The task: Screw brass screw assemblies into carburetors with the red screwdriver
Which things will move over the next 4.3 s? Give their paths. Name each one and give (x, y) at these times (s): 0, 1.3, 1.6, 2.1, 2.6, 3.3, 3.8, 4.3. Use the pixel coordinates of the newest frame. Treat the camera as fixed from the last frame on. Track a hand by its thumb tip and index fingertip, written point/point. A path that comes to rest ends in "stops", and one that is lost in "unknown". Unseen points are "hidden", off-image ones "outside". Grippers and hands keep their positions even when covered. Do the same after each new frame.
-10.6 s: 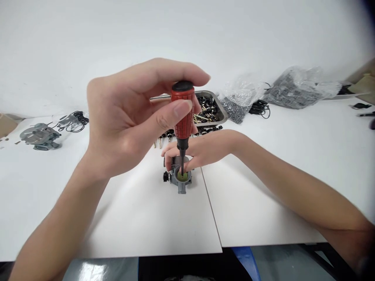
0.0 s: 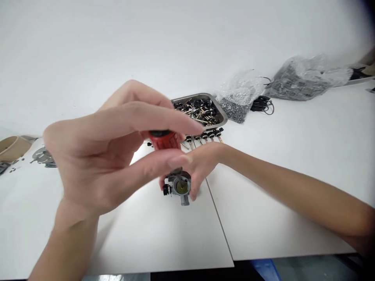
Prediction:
right hand: (196, 203)/(163, 189) (194, 202)/(163, 190) (194, 202)/(163, 189) (195, 202)/(163, 190) (196, 205)/(164, 190) (193, 205)/(163, 190) (200, 200)/(165, 180) (192, 190)/(162, 178)

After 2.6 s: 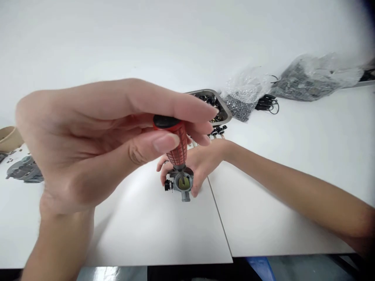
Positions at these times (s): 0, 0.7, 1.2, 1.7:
right hand: (198, 201)/(165, 186) (194, 201)/(164, 185) (202, 197)/(166, 175) (193, 186)/(162, 173)

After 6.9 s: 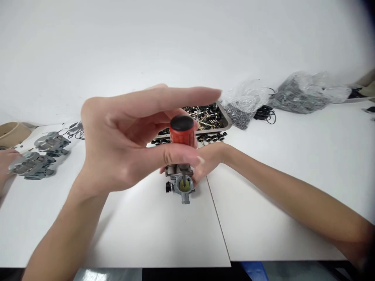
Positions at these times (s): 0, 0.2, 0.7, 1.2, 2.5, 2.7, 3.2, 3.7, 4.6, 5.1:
red-handled screwdriver: (183, 144) (190, 148) (142, 137) hidden hidden hidden (140, 157) (195, 159) (180, 171) (180, 171)
grey metal carburetor: (182, 183) (182, 183) (183, 185) (183, 182) (357, 137) stops
left hand: (204, 159)/(228, 96) (190, 137)/(231, 99) unknown
right hand: (193, 187)/(163, 173) (194, 188)/(163, 176) (197, 200)/(170, 179) (186, 201)/(178, 191) outside/(356, 112) (318, 119)/(294, 112) (207, 154)/(196, 158) (220, 145)/(211, 153) (216, 148)/(207, 155) (216, 148)/(207, 156)

